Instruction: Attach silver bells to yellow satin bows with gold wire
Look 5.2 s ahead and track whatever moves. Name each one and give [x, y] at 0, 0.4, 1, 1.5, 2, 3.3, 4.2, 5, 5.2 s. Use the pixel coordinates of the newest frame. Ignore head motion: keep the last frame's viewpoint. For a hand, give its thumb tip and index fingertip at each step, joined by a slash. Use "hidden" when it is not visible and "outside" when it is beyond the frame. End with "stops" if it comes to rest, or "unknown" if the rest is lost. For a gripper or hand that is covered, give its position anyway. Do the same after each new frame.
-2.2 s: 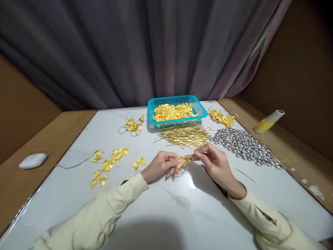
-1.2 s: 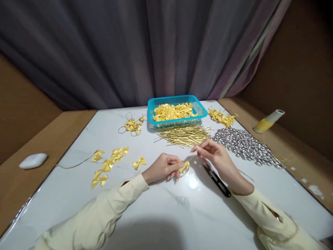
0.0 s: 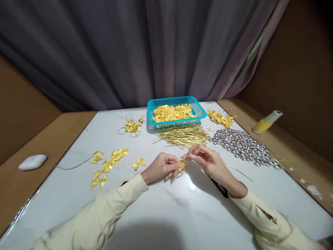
yellow satin bow with silver bell and gold wire: [183, 165] [181, 163] [179, 159] [180, 160] [181, 163] [183, 162] [182, 164] stops
left hand: [184, 164]/[179, 174] [182, 163]/[180, 169] [179, 158]/[178, 164] [181, 161]/[180, 167] [183, 162]/[181, 170] [182, 162]/[180, 171] [184, 164]/[180, 172] [185, 165]/[179, 174] [185, 167]/[180, 175]
right hand: [192, 156]/[194, 160] [192, 158]/[193, 164] [194, 156]/[190, 159] [191, 156]/[193, 161] [188, 158]/[194, 161] [198, 147]/[200, 151] [187, 165]/[188, 162] [196, 167]/[190, 172] [195, 166]/[188, 171]

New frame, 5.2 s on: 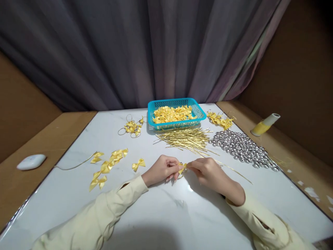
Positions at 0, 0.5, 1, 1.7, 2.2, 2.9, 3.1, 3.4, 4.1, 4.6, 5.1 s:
yellow satin bow with silver bell and gold wire: [183, 167] [182, 169] [182, 171] [182, 172] [184, 173] [184, 175] [185, 175] [185, 177] [181, 159] [179, 154] [178, 152]
left hand: [185, 168]/[180, 176] [185, 168]/[180, 177] [185, 170]/[181, 178] [187, 172]/[183, 180] [187, 173]/[184, 180] [185, 175]/[183, 182] [185, 176]/[184, 181] [186, 177]/[184, 183] [181, 160]/[180, 167] [178, 155]/[181, 160] [177, 153]/[178, 158]
right hand: [195, 167]/[188, 172] [191, 167]/[186, 171] [193, 169]/[187, 171] [187, 170]/[188, 173] [190, 175]/[189, 178] [189, 173]/[194, 174] [188, 175]/[194, 174] [189, 176]/[193, 176] [188, 165]/[186, 166] [188, 169]/[187, 168] [186, 174]/[184, 165]

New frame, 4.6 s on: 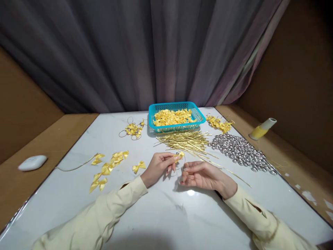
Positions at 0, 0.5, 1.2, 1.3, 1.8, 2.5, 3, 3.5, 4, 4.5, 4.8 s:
right hand: [187, 171]/[187, 170] [186, 176]/[184, 167] [188, 157]/[186, 155] [190, 155]/[186, 153] [189, 156]/[184, 157] [188, 160]/[189, 160] [187, 160]/[188, 161] [186, 161]/[184, 161] [186, 161]/[184, 161] stops

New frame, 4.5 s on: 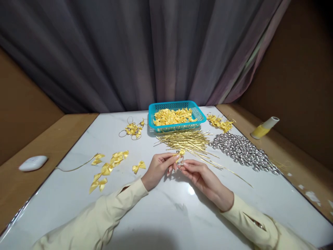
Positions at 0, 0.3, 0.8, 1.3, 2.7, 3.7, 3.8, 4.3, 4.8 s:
right hand: [184, 166]/[182, 164] [185, 164]/[184, 163] [187, 160]/[187, 161] [185, 164]/[185, 165] [188, 163]/[187, 168] stops

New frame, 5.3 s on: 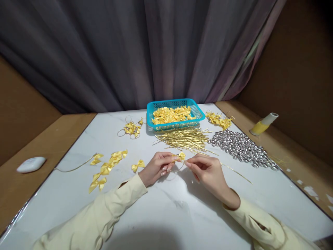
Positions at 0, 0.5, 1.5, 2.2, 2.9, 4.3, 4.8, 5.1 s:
yellow satin bow with silver bell and gold wire: [181, 157] [181, 157] [181, 157] [181, 159] [181, 159] [181, 161] [183, 162] [184, 164]
left hand: [177, 158]/[180, 161] [177, 158]/[181, 161] [177, 158]/[180, 161] [177, 160]/[179, 165] [176, 160]/[181, 165] [179, 162]/[178, 169] [183, 165]/[180, 172] [184, 166]/[181, 175]
right hand: [187, 163]/[186, 167] [188, 163]/[186, 167] [187, 162]/[186, 167] [187, 162]/[185, 166] [185, 161]/[185, 165] [194, 164]/[184, 168] [186, 162]/[183, 167] [185, 162]/[182, 168]

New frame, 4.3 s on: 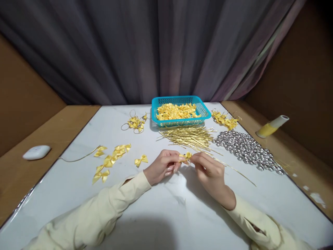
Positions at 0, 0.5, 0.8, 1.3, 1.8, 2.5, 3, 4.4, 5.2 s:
yellow satin bow with silver bell and gold wire: [186, 158] [187, 159] [188, 161] [190, 163] [187, 159] [187, 155] stops
left hand: [184, 159]/[183, 165] [189, 162]/[185, 169] [190, 163]/[185, 172] [191, 166]/[186, 175] [186, 158]/[185, 167] [184, 155]/[181, 163] [186, 155]/[181, 164] [184, 156]/[184, 160] [185, 156]/[184, 162]
right hand: [200, 161]/[189, 164] [190, 159]/[187, 164] [189, 159]/[186, 164] [190, 160]/[185, 159] [188, 161]/[189, 167] [188, 160]/[191, 162] [188, 161]/[188, 162] [188, 161]/[185, 161] [189, 159]/[187, 166]

